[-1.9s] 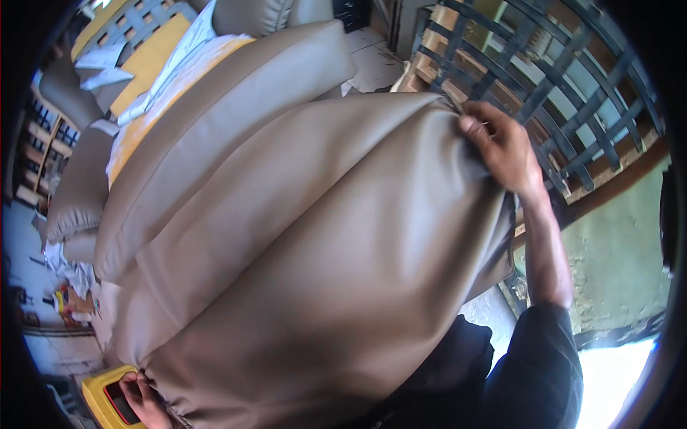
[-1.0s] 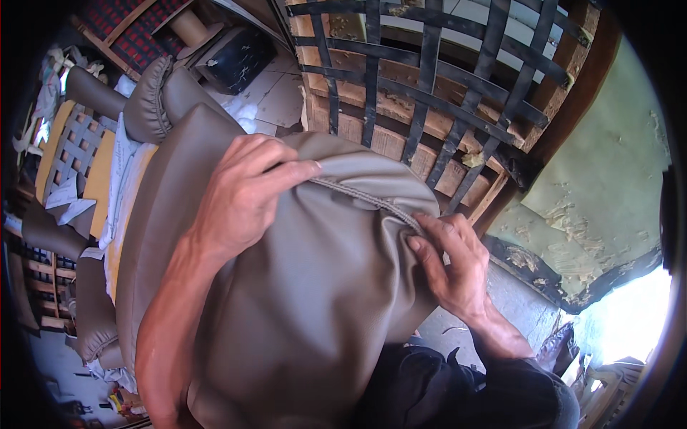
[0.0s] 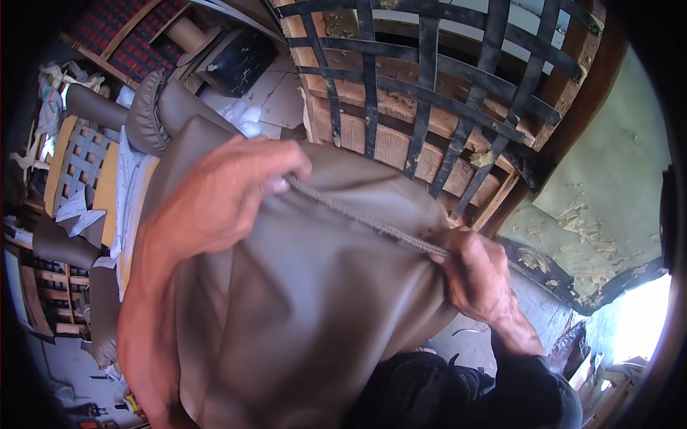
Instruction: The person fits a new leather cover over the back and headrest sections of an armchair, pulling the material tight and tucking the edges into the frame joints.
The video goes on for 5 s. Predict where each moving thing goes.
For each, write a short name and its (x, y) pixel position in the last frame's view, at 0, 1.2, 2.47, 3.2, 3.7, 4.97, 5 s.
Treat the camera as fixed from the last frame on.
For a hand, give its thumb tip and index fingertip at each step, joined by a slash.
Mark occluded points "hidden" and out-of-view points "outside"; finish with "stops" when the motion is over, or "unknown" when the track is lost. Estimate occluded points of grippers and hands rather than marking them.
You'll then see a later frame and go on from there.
taupe leather cover: (311, 273) (315, 279) (232, 399) outside outside (265, 376) (267, 377)
left hand: (274, 181)/(293, 173) (283, 125)/(271, 140) outside outside outside outside outside
right hand: (438, 249)/(442, 236) (439, 194)/(437, 202) (210, 355)/(200, 354) outside/(207, 428) outside/(199, 416) outside/(193, 414) outside/(198, 417)

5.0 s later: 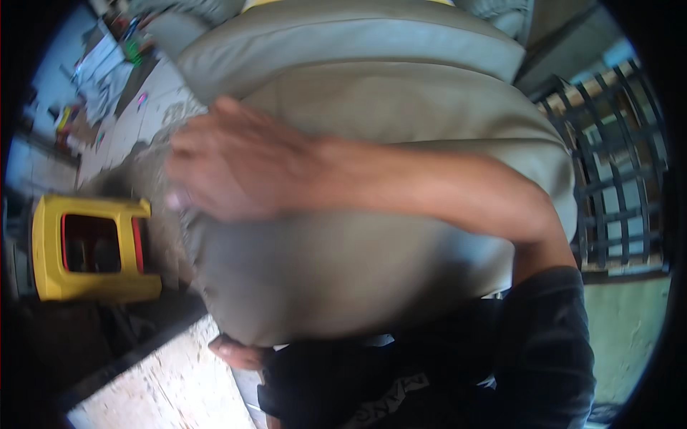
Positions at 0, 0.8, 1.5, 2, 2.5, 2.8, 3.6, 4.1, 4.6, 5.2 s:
taupe leather cover: (376, 225) (474, 190) (463, 177) (393, 199) (391, 201) (388, 207) (444, 188) (420, 233) (434, 212) (412, 222)
left hand: (223, 338)/(227, 329) (397, 205)/(398, 151) (159, 242)/(138, 228) (219, 333)/(228, 336) (213, 327)/(235, 332) (211, 340)/(236, 348) (350, 191)/(335, 151) (336, 197)/(299, 203) (270, 214)/(262, 184) (284, 200)/(254, 194)
right hand: (199, 209)/(212, 178) (521, 180)/(521, 153) (584, 181)/(591, 169) (576, 236)/(575, 237) (580, 233)/(566, 247) (577, 236)/(562, 241) (527, 177)/(522, 145) (509, 189)/(486, 174) (522, 175)/(515, 147) (539, 159)/(525, 151)

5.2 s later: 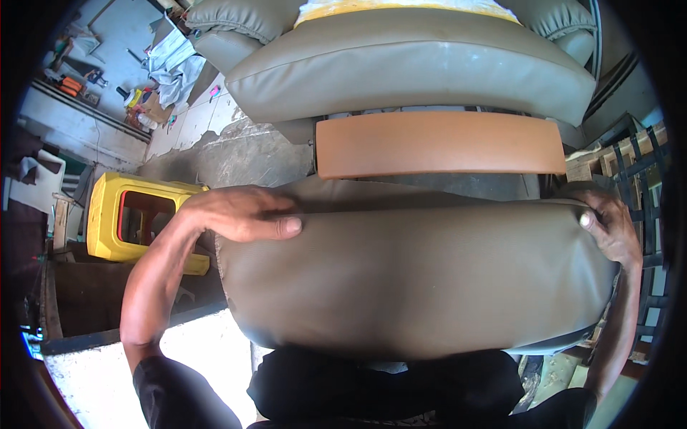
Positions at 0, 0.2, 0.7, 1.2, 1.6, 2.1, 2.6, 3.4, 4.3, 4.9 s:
taupe leather cover: (419, 268) (419, 266) (440, 266) (460, 268) (464, 264) (481, 254) (481, 252) (401, 240) (429, 258) (438, 260)
left hand: (297, 227)/(286, 211) (296, 231)/(287, 212) (287, 228)/(275, 215) (337, 234)/(335, 202) (311, 190)/(289, 203) (242, 176)/(241, 180) (236, 179)/(238, 183) (196, 180)/(210, 174) (445, 210)/(426, 195) (440, 207)/(421, 191)
right hand: (585, 215)/(576, 197) (595, 194)/(601, 199) (596, 185)/(602, 196) (577, 220)/(578, 204) (593, 190)/(591, 200) (612, 191)/(609, 199) (615, 181)/(607, 185) (619, 154)/(615, 142) (409, 110)/(419, 112) (403, 111)/(419, 117)

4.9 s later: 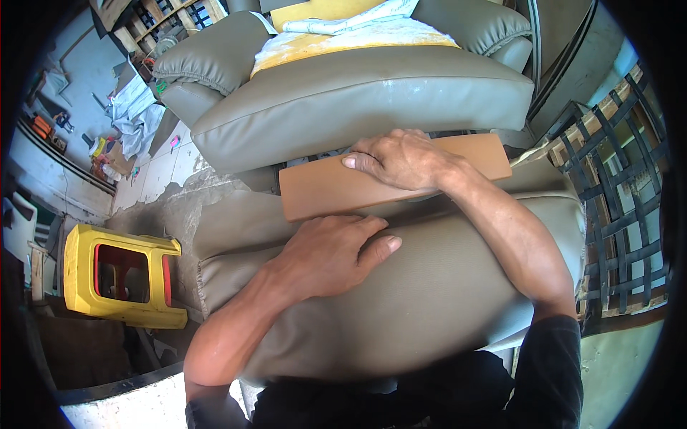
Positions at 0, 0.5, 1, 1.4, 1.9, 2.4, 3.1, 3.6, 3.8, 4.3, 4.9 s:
taupe leather cover: (403, 290) (398, 293) (388, 294) (380, 298) (443, 288) stops
left hand: (394, 244)/(375, 232) (394, 245)/(377, 231) (397, 244)/(381, 232) (395, 240)/(375, 239) (300, 123)/(304, 102) (250, 114)/(248, 87) (308, 70)/(299, 64) outside/(573, 413) unknown
right hand: (349, 160)/(364, 161) (351, 159)/(365, 160) (352, 160)/(364, 158) (350, 161)/(365, 162) (366, 128)/(362, 87) (500, 120)/(505, 69) (473, 66)/(480, 57) (486, 74)/(490, 62) (483, 77)/(487, 64) stops

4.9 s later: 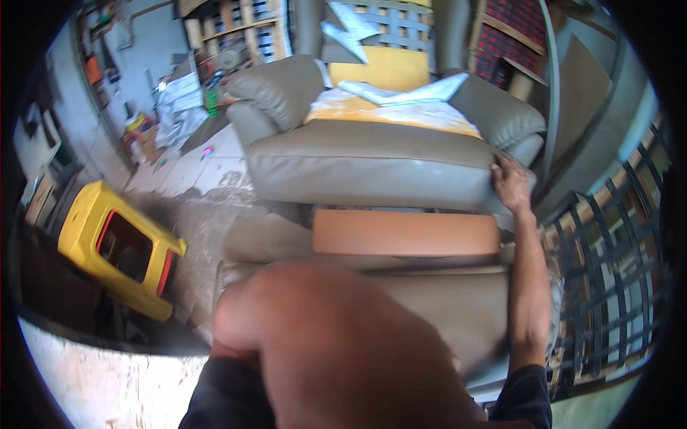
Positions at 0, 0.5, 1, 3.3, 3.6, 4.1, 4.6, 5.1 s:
left hand: outside outside outside (392, 396)/(403, 334) (397, 397)/(407, 337) (403, 396)/(409, 341) (403, 393)/(408, 343) unknown

